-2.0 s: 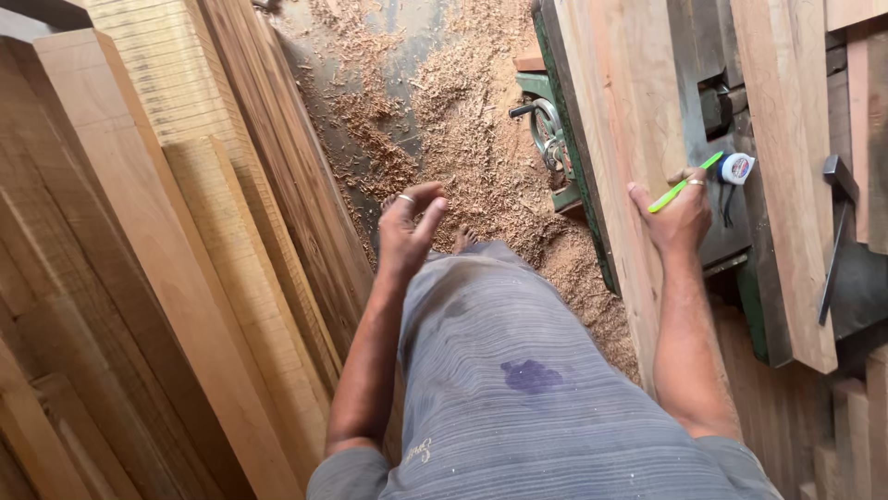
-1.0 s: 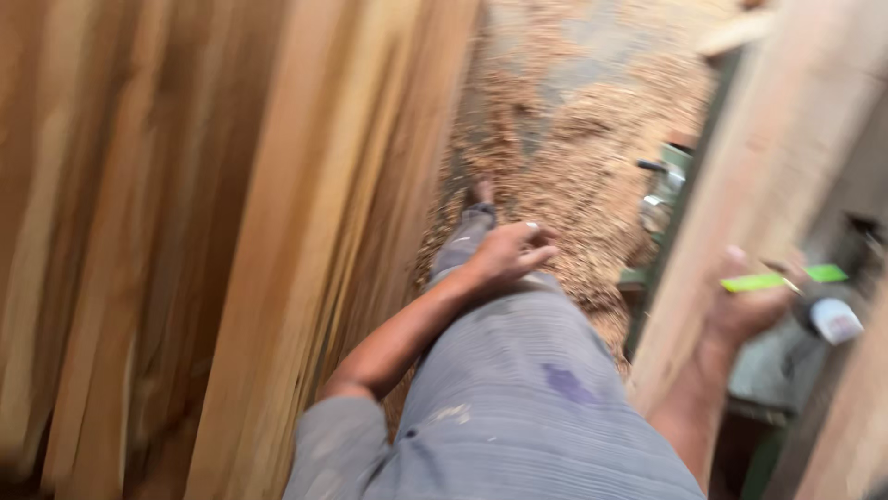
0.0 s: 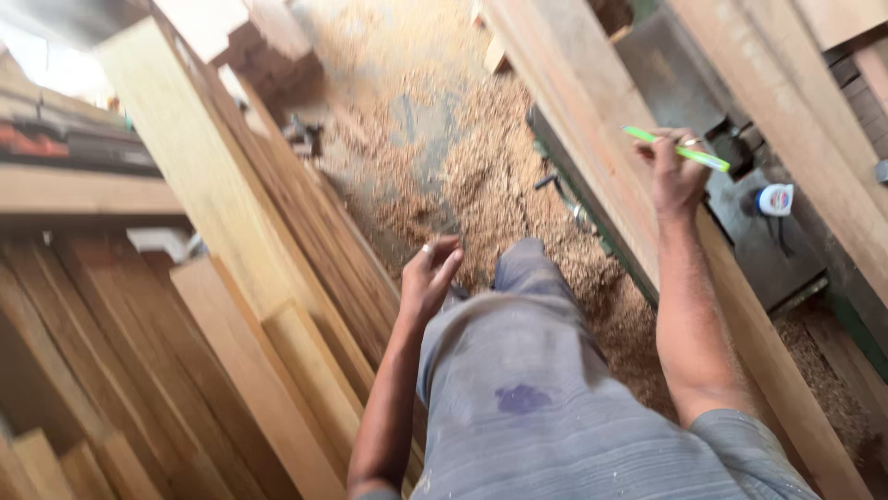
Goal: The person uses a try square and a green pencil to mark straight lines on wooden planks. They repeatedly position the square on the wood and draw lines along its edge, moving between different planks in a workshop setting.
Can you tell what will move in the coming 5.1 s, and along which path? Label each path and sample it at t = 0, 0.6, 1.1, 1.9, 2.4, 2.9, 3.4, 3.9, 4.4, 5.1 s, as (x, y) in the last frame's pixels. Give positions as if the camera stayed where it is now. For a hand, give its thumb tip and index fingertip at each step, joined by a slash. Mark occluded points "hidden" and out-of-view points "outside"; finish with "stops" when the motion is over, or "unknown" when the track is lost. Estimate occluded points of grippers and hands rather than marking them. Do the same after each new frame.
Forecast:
green pen: (677, 149) (621, 27) (616, 41) (872, 255) (869, 227) (865, 198) (862, 168) (574, 48) outside outside
metal try square: (881, 172) (881, 172) (881, 172) (881, 172) (885, 159) outside outside outside outside outside
left hand: (458, 250)/(453, 236) (454, 179)/(451, 169) (439, 156)/(434, 147) (514, 193)/(517, 183) (541, 204)/(532, 195) (508, 220)/(499, 212) (491, 98)/(496, 94) (545, 16)/(556, 37) (518, 24)/(522, 38) (535, 12)/(537, 35)
right hand: (661, 136)/(653, 133) (605, 19)/(599, 26) (606, 31)/(599, 41) (877, 229)/(861, 233) unknown

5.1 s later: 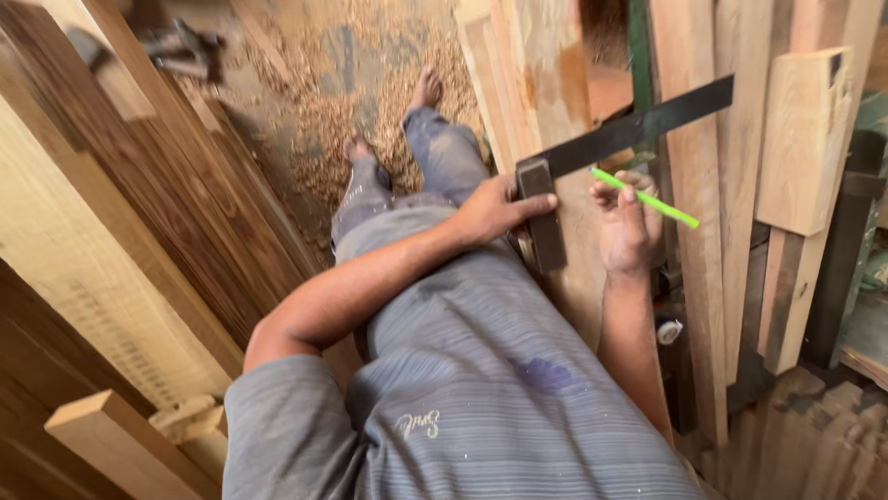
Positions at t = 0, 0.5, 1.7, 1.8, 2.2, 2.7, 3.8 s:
green pen: (645, 197) (645, 204) (645, 200) (645, 201) (645, 200) (639, 143) (625, 127)
metal try square: (599, 144) (596, 133) (598, 128) (597, 128) (597, 126) stops
left hand: (553, 203)/(546, 211) (554, 186)/(545, 194) stops
right hand: (633, 193)/(624, 178) (631, 195)/(625, 185) (631, 192)/(626, 184) (632, 192)/(626, 183) (632, 192)/(626, 183) (602, 137)/(598, 135) (582, 123)/(585, 126)

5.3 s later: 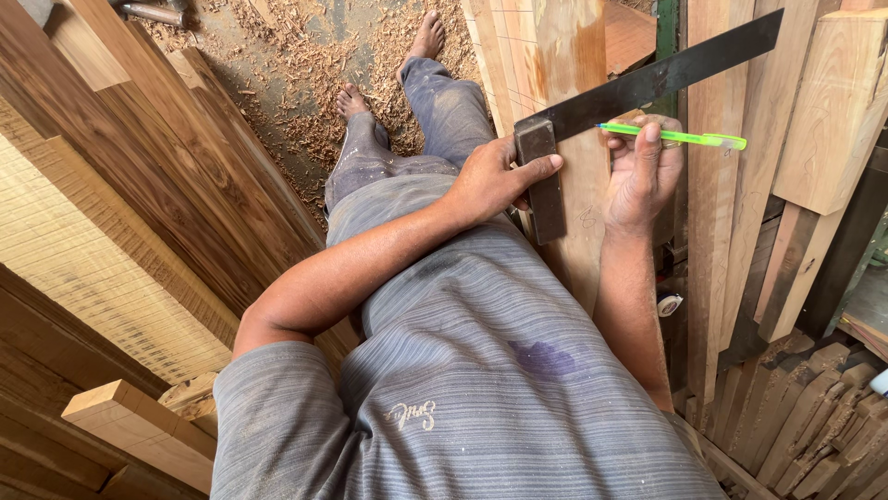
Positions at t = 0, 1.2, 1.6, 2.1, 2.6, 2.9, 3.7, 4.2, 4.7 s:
green pen: (673, 135) (659, 127) (643, 109) (640, 105) (626, 121) (678, 101) (689, 123) (677, 118) (683, 103)
metal try square: (613, 99) (612, 96) (612, 89) (614, 87) (619, 87) (606, 98) (615, 96) (611, 42) (612, 37)
left hand: (558, 162)/(546, 166) (556, 159)/(546, 164) (558, 159)/(544, 163) (557, 157)/(545, 161) (556, 158)/(545, 163) (555, 158)/(546, 163) (556, 156)/(545, 163) (550, 107)/(538, 121) (551, 103)/(535, 118)
right hand: (655, 128)/(640, 127) (619, 116)/(612, 115) (594, 100)/(593, 101) (594, 102)/(594, 106) (586, 108)/(590, 110) (639, 82)/(639, 88) (674, 109)/(657, 113) (666, 110)/(646, 113) (656, 94)/(638, 99)

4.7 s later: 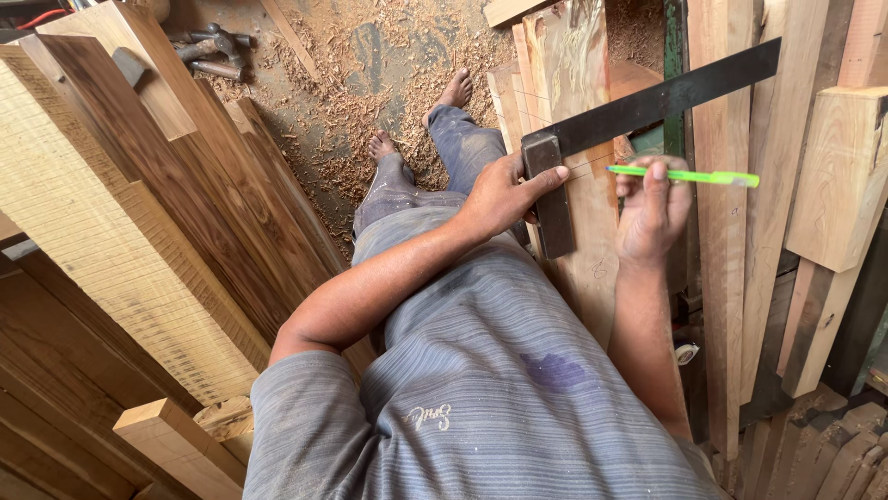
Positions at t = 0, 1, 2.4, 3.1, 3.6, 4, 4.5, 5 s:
green pen: (683, 175) (671, 159) (650, 116) (666, 117) (680, 106) (608, 144) (685, 140) (677, 142)
metal try square: (619, 118) (621, 115) (620, 108) (601, 126) (603, 128) (642, 108) (599, 125) (606, 107)
left hand: (565, 171)/(551, 181) (563, 173)/(550, 180) (565, 172)/(552, 185) (564, 171)/(552, 182) (564, 173)/(551, 182) (561, 170)/(551, 179) (563, 175)/(551, 148) (557, 153)/(548, 158)
right hand: (658, 167)/(644, 169) (650, 150)/(631, 158) (604, 111)/(599, 114) (615, 108)/(614, 114) (626, 102)/(629, 109) (564, 131)/(572, 130) (658, 131)/(661, 111) (655, 128)/(639, 124)

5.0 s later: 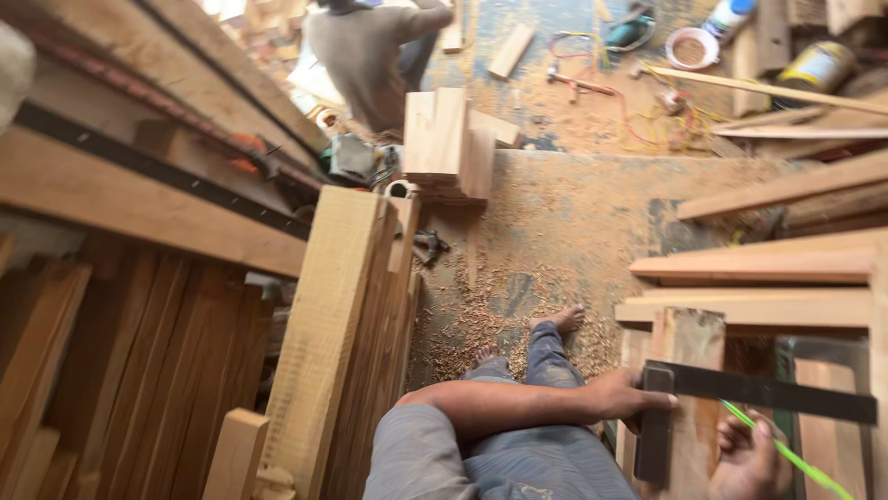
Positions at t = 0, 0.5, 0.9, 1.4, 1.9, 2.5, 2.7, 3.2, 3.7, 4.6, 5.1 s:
green pen: (785, 451) (790, 459) (789, 457) (784, 451) (785, 451) (785, 449) (785, 450) (758, 393) (753, 374) (796, 390) (741, 357)
right hand: (765, 429)/(749, 421) (767, 438)/(757, 427) (770, 434)/(760, 423) (768, 431)/(758, 422) (770, 431)/(759, 424) (770, 430)/(759, 423) (770, 429)/(759, 424) (721, 369)/(715, 368) (712, 355)/(712, 361) (755, 361)/(762, 375) (701, 350)/(702, 350)

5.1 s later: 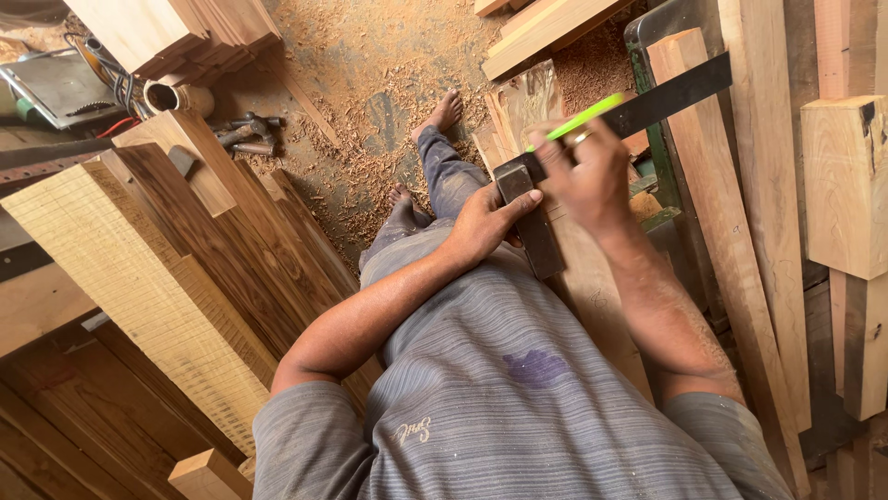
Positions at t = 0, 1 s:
green pen: (576, 121) (668, 413)
metal try square: (583, 135) (589, 349)
left hand: (534, 195)/(533, 201) (571, 352)/(555, 332)
right hand: (534, 139)/(538, 134) (634, 398)/(665, 386)

